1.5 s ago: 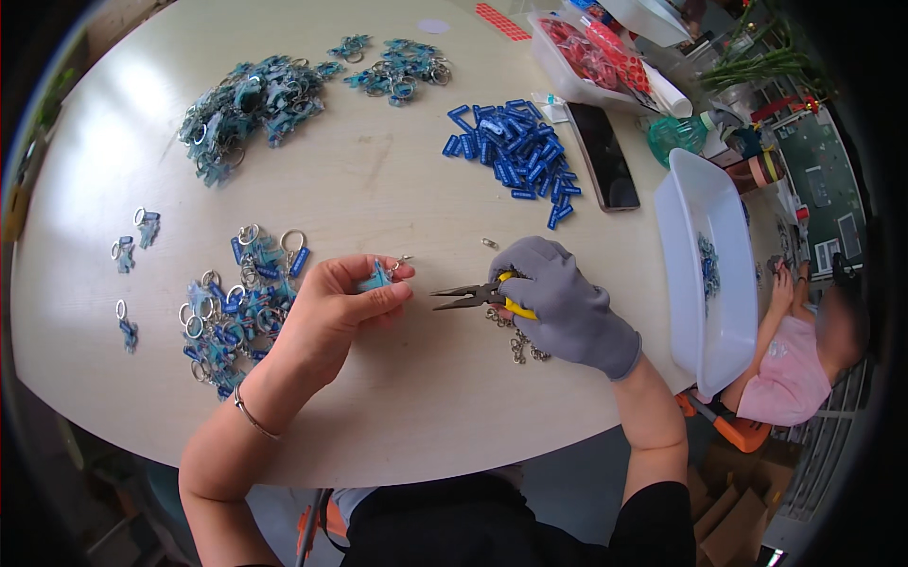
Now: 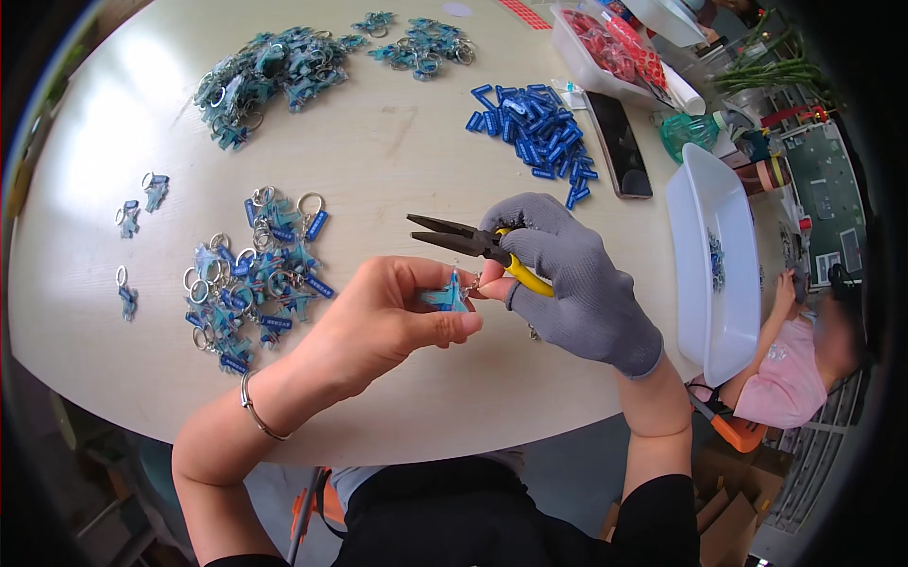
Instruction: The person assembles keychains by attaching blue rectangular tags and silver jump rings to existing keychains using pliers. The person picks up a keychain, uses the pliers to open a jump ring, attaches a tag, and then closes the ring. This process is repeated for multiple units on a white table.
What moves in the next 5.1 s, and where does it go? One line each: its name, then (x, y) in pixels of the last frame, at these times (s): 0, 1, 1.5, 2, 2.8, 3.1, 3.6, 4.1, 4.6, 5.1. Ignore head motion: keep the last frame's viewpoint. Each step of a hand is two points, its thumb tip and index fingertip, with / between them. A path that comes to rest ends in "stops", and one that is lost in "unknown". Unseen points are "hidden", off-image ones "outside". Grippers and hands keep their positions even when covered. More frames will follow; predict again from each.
yellow-handled needle-nose pliers: (490, 248) (529, 251) (529, 257) (571, 222) (509, 273) (501, 271) (498, 266) (496, 266) (482, 259) (544, 297)
teal airplane keychain: (451, 295) (465, 290) (456, 295) (454, 314) (461, 318) (466, 320) (466, 324) (458, 324) (447, 313) (448, 292)
blue rectangular tag: hidden hidden hidden hidden (507, 307) (488, 305) (490, 302) (493, 311) (477, 306) (476, 288)
small silver jump ring: (475, 289) (489, 281) (483, 287) (477, 309) (475, 297) hidden hidden hidden hidden (460, 272)
left hand: (485, 328)/(486, 298) (475, 300)/(492, 268) (472, 301)/(477, 285) (468, 309)/(471, 301) (457, 304)/(464, 292) (461, 306)/(466, 296) (462, 307)/(475, 296) (458, 308)/(472, 297) (440, 290)/(455, 280) (438, 274)/(451, 270)
right hand: (490, 288)/(499, 273) (499, 287)/(503, 269) (496, 293)/(500, 280) (549, 252)/(553, 243) (519, 313)/(521, 286) (510, 308)/(516, 292) (511, 302)/(519, 289) (508, 304)/(513, 291) (483, 303)/(499, 315) (531, 336)/(568, 318)

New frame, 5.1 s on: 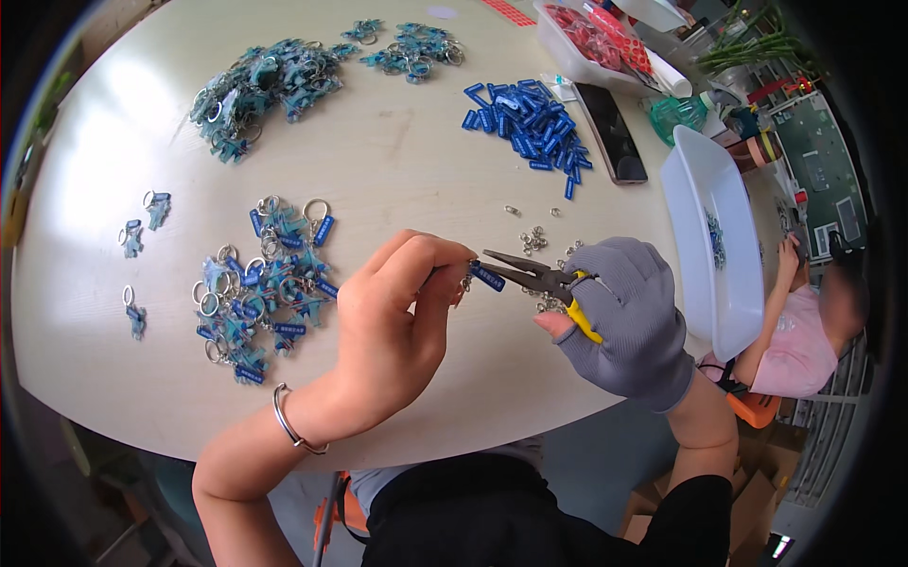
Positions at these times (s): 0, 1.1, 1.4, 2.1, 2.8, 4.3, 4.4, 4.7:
yellow-handled needle-nose pliers: (553, 283) (551, 303) (553, 310) (560, 328) (558, 342) (542, 259) (563, 240) (616, 191)
teal airplane keychain: (461, 283) (448, 291) (481, 291) (487, 307) (485, 313) hidden hidden hidden
small silver jump ring: (471, 264) (475, 275) (486, 289) (490, 308) hidden hidden hidden hidden
left hand: (449, 267)/(462, 262) (460, 298)/(479, 250) (471, 292)/(483, 261) (460, 305)/(484, 275) (442, 304)/(485, 276) (311, 146)/(287, 119) (308, 120)/(287, 98) (332, 143)/(313, 120)
right hand: (544, 322)/(579, 302) (549, 329)/(579, 305) (555, 334)/(584, 309) (552, 356)/(587, 333) (562, 360)/(590, 343) (531, 282)/(561, 275) (547, 261)/(575, 258) (596, 211)/(604, 210)

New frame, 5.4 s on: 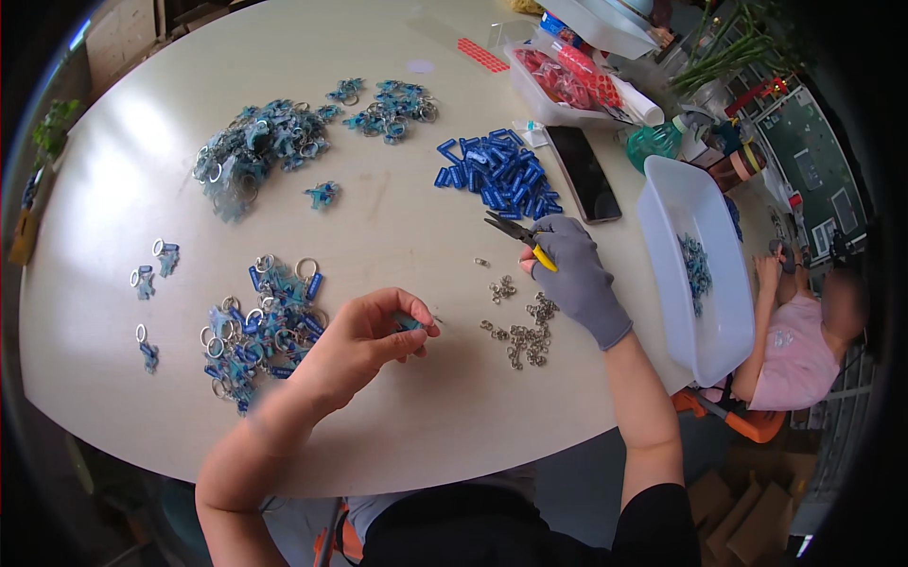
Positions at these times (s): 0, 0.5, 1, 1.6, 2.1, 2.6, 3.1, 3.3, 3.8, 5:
yellow-handled needle-nose pliers: (528, 238) (502, 278) (488, 283) (459, 312) (453, 313) (479, 302) (495, 299) (494, 305) (498, 311) (540, 219)
teal airplane keychain: (411, 325) (406, 320) (411, 321) (418, 334) (423, 344) (448, 342) (423, 348) (420, 350) (448, 365) (413, 340)
left hand: (431, 338)/(428, 327) (425, 334)/(425, 327) (424, 340)/(426, 314) (426, 355)/(446, 317) (435, 362)/(456, 329) (449, 367)/(454, 323) (447, 361)/(451, 340) (447, 353)/(448, 333) (446, 356)/(449, 347) (436, 343)/(432, 338)
right hand: (527, 263)/(534, 258) (517, 295)/(518, 285) (505, 301)/(504, 286) (465, 347)/(470, 336) (461, 349)/(462, 328) (466, 343)/(471, 331) (459, 342)/(464, 329) (456, 343)/(464, 330) (454, 347)/(461, 335) (530, 247)/(543, 241)

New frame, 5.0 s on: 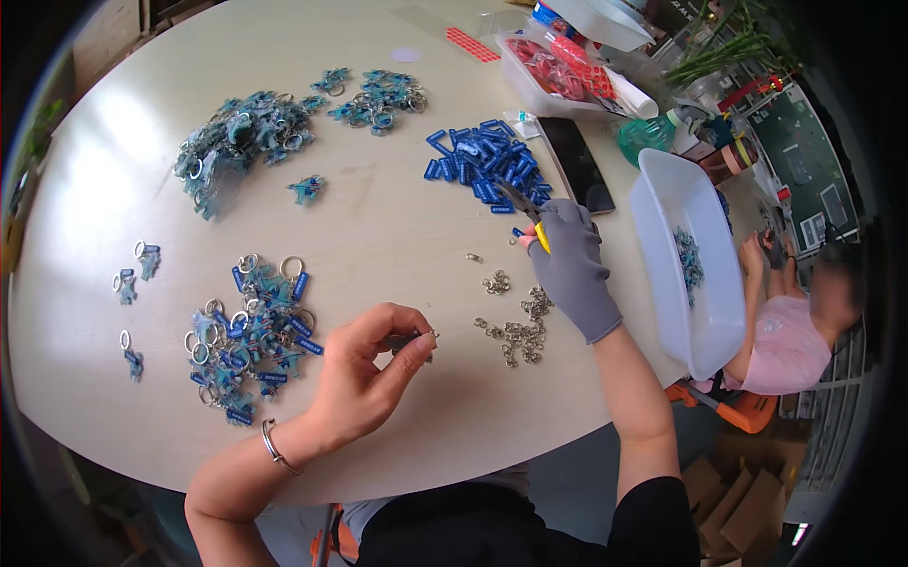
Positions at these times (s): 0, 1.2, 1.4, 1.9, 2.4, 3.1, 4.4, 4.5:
yellow-handled needle-nose pliers: (531, 213) (449, 318) (453, 316) (455, 321) (459, 316) (458, 314) (507, 345) (506, 353)
teal airplane keychain: (404, 342) (405, 352) (412, 355) (417, 352) (437, 362) (443, 368) (422, 347) (423, 354)
blue rectangular tag: (518, 232) (452, 350) (446, 357) (454, 359) (452, 358) (453, 354) (449, 357) hidden
small silver jump ring: (434, 335) hidden hidden hidden hidden (437, 353) (437, 338) (440, 349)
left hand: (428, 344)/(424, 339) (436, 348)/(435, 343) (436, 350)/(436, 344) (443, 367)/(443, 355) (436, 359)/(415, 348) (439, 359)/(418, 334) (456, 371)/(447, 333) (458, 381)/(453, 351)
right hand: (521, 241)/(534, 234) (470, 354)/(474, 329) (455, 364)/(468, 338) (469, 365)/(481, 340) (462, 364)/(482, 340) (476, 367)/(497, 353) (525, 365)/(532, 347) (523, 371)/(531, 354)

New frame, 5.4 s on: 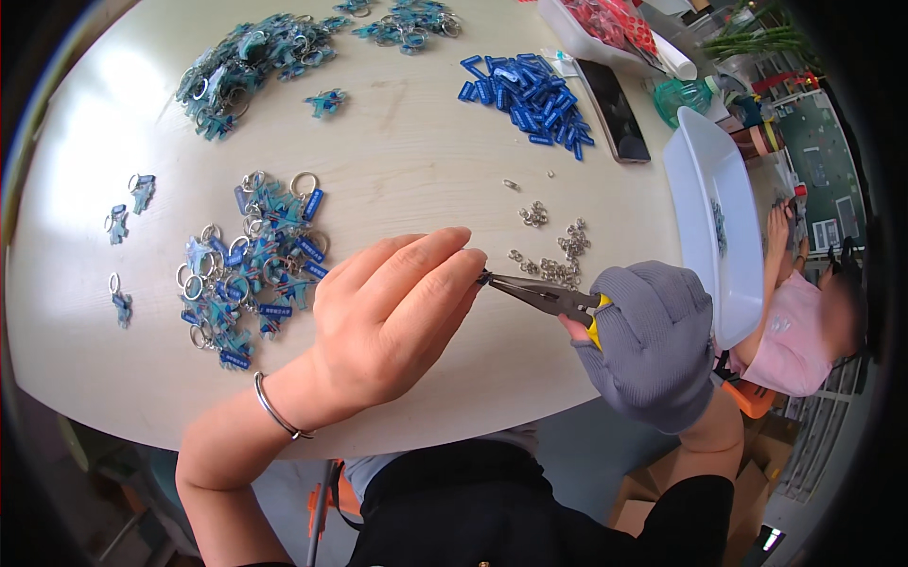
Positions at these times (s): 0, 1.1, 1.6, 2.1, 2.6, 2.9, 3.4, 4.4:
yellow-handled needle-nose pliers: (559, 301) (555, 322) (548, 333) (556, 324) (544, 310) (557, 258) (568, 232) (546, 153)
teal airplane keychain: (480, 278) (475, 290) (474, 295) (477, 291) (475, 288) (346, 262) hidden hidden
teal airplane keychain: (328, 103) (328, 103) (328, 103) (328, 103) (328, 103) (328, 103) (343, 110) (435, 240)
left hand: (459, 279)/(475, 249) (461, 307)/(468, 283) (467, 311)/(469, 288) (460, 309)/(467, 281) (469, 298)/(470, 278) (353, 273)/(337, 262) (342, 114)/(309, 119) (431, 259)/(422, 244)
right hand: (579, 323)/(605, 315) (549, 355)/(592, 331) (559, 352)/(579, 329) (551, 349)/(589, 312) (547, 336)/(582, 316) (547, 286)/(582, 275) (554, 258)/(584, 250) (546, 181)/(553, 178)

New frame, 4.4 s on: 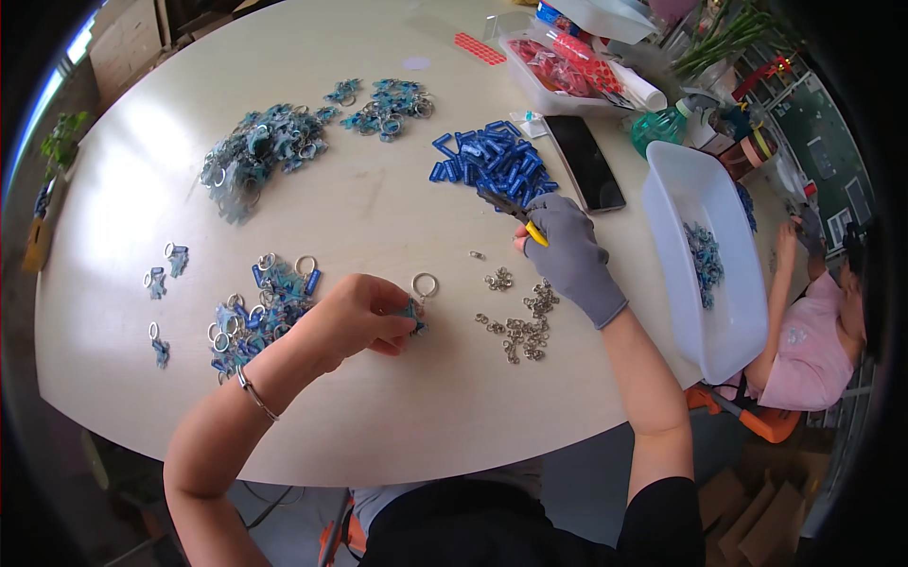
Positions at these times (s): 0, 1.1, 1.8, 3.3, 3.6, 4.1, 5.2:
yellow-handled needle-nose pliers: (519, 215) (455, 319) (447, 327) (479, 310) (556, 186) (554, 188) (451, 320)
teal airplane keychain: (414, 308) (429, 354) (426, 359) (422, 353) (419, 342) stops
left hand: (411, 323)/(408, 310) (452, 373)/(453, 359) (452, 378)/(458, 343) (445, 352)/(443, 339) (437, 345)/(438, 338) (434, 342)/(433, 338) (436, 348)/(432, 329)
right hand: (521, 242)/(528, 238) (466, 355)/(468, 335) (467, 357)/(478, 343) (462, 349)/(465, 344) (553, 218)/(558, 207) (555, 213)/(561, 200) (487, 331)/(476, 299)

